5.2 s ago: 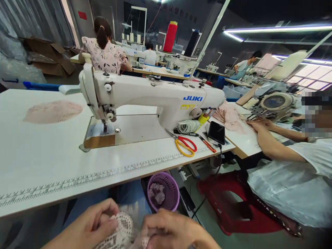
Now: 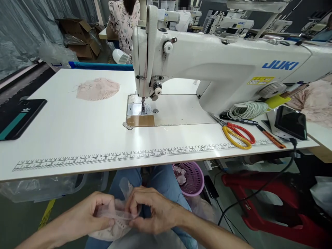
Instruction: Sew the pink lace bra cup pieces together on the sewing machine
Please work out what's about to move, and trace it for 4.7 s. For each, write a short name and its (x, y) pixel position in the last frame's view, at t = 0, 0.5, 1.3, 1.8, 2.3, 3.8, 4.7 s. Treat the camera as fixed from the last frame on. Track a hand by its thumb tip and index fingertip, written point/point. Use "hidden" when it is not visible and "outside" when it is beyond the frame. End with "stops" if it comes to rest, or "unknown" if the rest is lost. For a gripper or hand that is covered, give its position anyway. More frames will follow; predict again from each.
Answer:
pink lace bra cup piece: (114, 223) (119, 226) (118, 220) (120, 225) (121, 218) (131, 217) (133, 213)
pink lace bra cup piece: (117, 219) (122, 223) (120, 218) (122, 223) (124, 216) (132, 215) (134, 211)
left hand: (116, 218)/(104, 221) (109, 234)/(97, 227) (105, 225)/(90, 220) (110, 230)/(105, 235) (116, 226)/(110, 226) (128, 217)/(116, 225) (125, 209)/(135, 202)
right hand: (128, 228)/(137, 218) (136, 221)/(142, 214) (132, 230)/(127, 204) (134, 230)/(132, 223) (132, 229)/(135, 219) (145, 227)/(146, 215) (145, 232)/(149, 218)

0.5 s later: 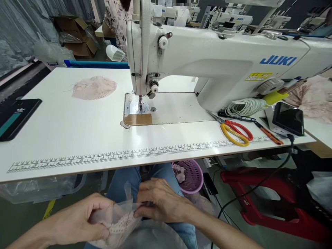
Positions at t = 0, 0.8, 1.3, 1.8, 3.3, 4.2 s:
pink lace bra cup piece: (117, 225) (116, 220) (118, 224) (119, 217) (129, 216) (131, 212)
pink lace bra cup piece: (120, 222) (119, 217) (121, 222) (122, 215) (131, 214) (133, 210)
left hand: (107, 234)/(96, 227) (103, 225)/(88, 220) (108, 229)/(104, 234) (114, 225)/(108, 225) (126, 216)/(115, 224) (123, 209)/(134, 201)
right hand: (134, 220)/(141, 212) (130, 229)/(125, 204) (132, 228)/(130, 221) (130, 228)/(133, 218) (143, 226)/(144, 214) (142, 231)/(147, 216)

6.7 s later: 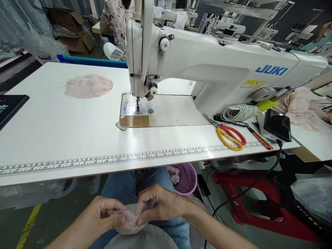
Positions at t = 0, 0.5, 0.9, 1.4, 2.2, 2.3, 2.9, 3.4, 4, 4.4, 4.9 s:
left hand: (127, 215)/(127, 224) (126, 213)/(128, 221) (126, 214)/(127, 224) (120, 218)/(121, 225) (129, 213)/(129, 220) (128, 218)/(128, 221) (126, 224)/(130, 214) (124, 216)/(128, 201) (129, 216)/(134, 216) (128, 213)/(132, 221) (130, 209)/(135, 215)
right hand: (139, 235)/(139, 222) (150, 243)/(143, 229) (145, 247)/(144, 225) outside/(142, 227) (141, 239)/(138, 227) (144, 233)/(141, 223) (145, 235)/(142, 224) (143, 224)/(144, 217) (142, 232)/(143, 223) (143, 235)/(145, 223) (132, 231)/(140, 215)

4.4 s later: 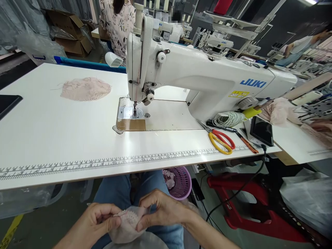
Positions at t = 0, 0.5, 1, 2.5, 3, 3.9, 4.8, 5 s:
pink lace bra cup piece: (128, 224) (125, 224) (127, 225) (63, 139) stops
pink lace bra cup piece: (130, 222) (128, 223) (128, 223) (137, 202) (140, 210) (141, 224) (146, 224) (146, 223)
left hand: (123, 217)/(126, 227) (125, 213)/(129, 220) (126, 215)/(128, 221) (3, 100)/(58, 104) (143, 208)/(136, 212) (146, 216)/(131, 225) (151, 216)/(136, 225) (152, 213)/(145, 221)
right hand: (138, 238)/(139, 228) (126, 235)/(134, 219) (127, 223)/(130, 213) (140, 190)/(145, 186) (149, 203)/(149, 195) (170, 191)/(165, 195) (175, 189)/(171, 191) (159, 223)/(155, 203)

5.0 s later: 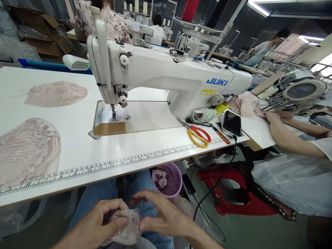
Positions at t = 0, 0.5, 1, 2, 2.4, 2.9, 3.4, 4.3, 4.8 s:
pink lace bra cup piece: (126, 227) (125, 218) (123, 216) (84, 178) (93, 137) (98, 133) (107, 129) (105, 124) (99, 118)
left hand: (131, 215)/(127, 225) (126, 206)/(121, 223) (124, 208)/(125, 215) (90, 144)/(85, 158) (109, 117)/(107, 123) (113, 119)/(112, 123) (114, 130)/(113, 127) (101, 123)/(119, 110) unknown
right hand: (140, 224)/(137, 205) (119, 233)/(134, 223) (124, 230)/(133, 219) (96, 185)/(112, 181) (126, 130)/(127, 133) (118, 126)/(115, 128) (115, 124)/(112, 125) (113, 127)/(115, 121) (112, 128)/(116, 122)

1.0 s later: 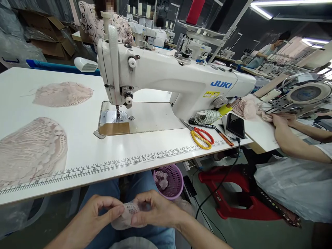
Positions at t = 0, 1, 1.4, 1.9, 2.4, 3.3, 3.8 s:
pink lace bra cup piece: (127, 215) (91, 176) (98, 136) (102, 132) (111, 129) (109, 124) (104, 118)
left hand: (127, 208)/(128, 215) (97, 144)/(91, 157) (114, 118)/(111, 123) (117, 119)/(115, 124) (118, 130)/(116, 128) (105, 123)/(123, 111) unknown
right hand: (129, 230)/(136, 219) (102, 184)/(117, 180) (130, 130)/(131, 134) (122, 126)/(119, 128) (120, 125)/(116, 126) (117, 127)/(119, 122) (117, 128)/(120, 122)

